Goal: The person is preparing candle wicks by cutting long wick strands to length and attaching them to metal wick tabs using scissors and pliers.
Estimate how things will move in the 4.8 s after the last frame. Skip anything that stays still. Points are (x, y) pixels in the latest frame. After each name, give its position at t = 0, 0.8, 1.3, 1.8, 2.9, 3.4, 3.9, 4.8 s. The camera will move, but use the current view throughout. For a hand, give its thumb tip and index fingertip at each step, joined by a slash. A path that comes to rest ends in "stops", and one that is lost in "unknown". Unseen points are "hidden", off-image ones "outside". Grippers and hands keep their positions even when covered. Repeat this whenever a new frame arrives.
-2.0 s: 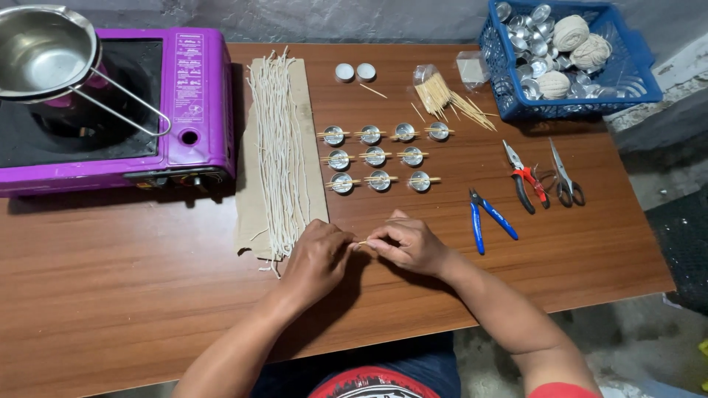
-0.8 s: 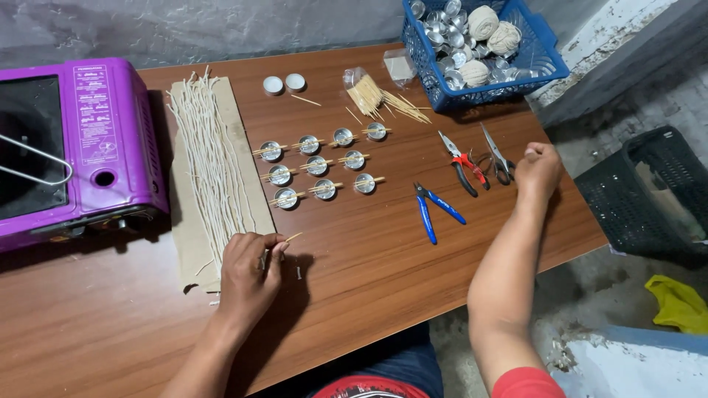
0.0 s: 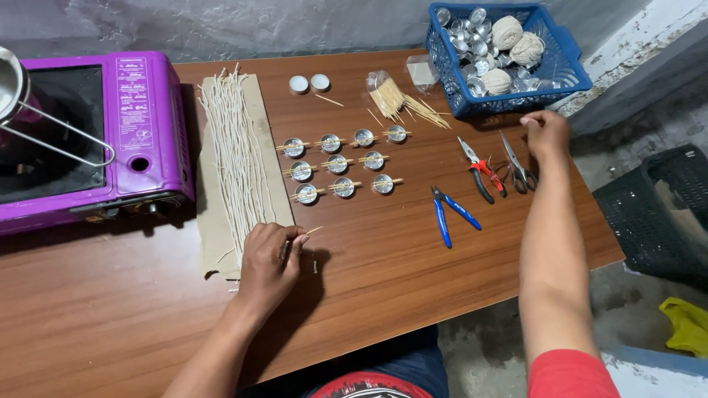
pair of wooden toothpicks: (308, 232) (309, 236) (323, 245) (337, 263) (340, 272) (328, 247) (332, 267) (331, 295)
thin brown rubber band: hidden (331, 251) (334, 264) (326, 251) (329, 297) (355, 274) hidden hidden
left hand: (306, 238)/(304, 235) (313, 237)/(315, 233) (322, 249)/(323, 244) (336, 267)/(339, 265) (339, 277)/(343, 275) (332, 253)/(334, 249) (329, 272)/(330, 266) (325, 302)/(326, 300)
right hand: (521, 120)/(522, 118) (337, 248)/(333, 246) (338, 263)/(334, 259) (333, 246)/(328, 242) (343, 258)/(339, 256) (337, 253)/(337, 251) (337, 268)/(338, 267) (341, 304)/(338, 299)

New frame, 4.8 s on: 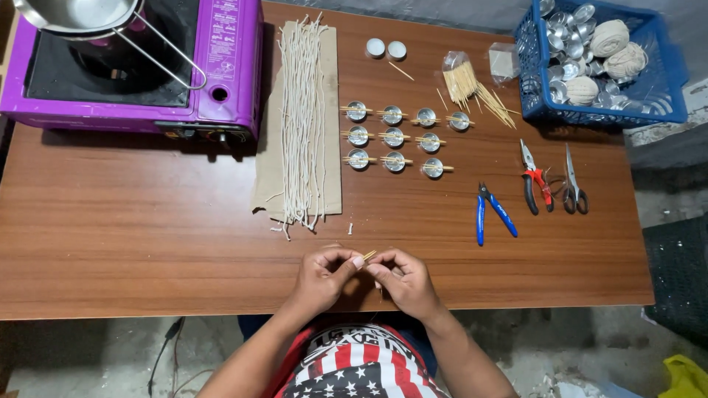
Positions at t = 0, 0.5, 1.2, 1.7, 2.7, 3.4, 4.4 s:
pair of wooden toothpicks: (366, 258) (369, 279) (357, 273) (350, 260) (372, 259) (376, 218) (376, 204)
left hand: (361, 262)/(362, 261) (362, 285)/(363, 287) (350, 279)/(352, 276) (343, 265)/(347, 260) (364, 262)/(364, 265) (369, 222)/(373, 222) (368, 210)/(366, 214)
right hand: (372, 268)/(370, 263) (368, 267)/(370, 271) (359, 267)/(370, 265) (356, 262)/(356, 259) (376, 250)/(374, 250) (382, 232)/(376, 226) (383, 205)/(390, 206)

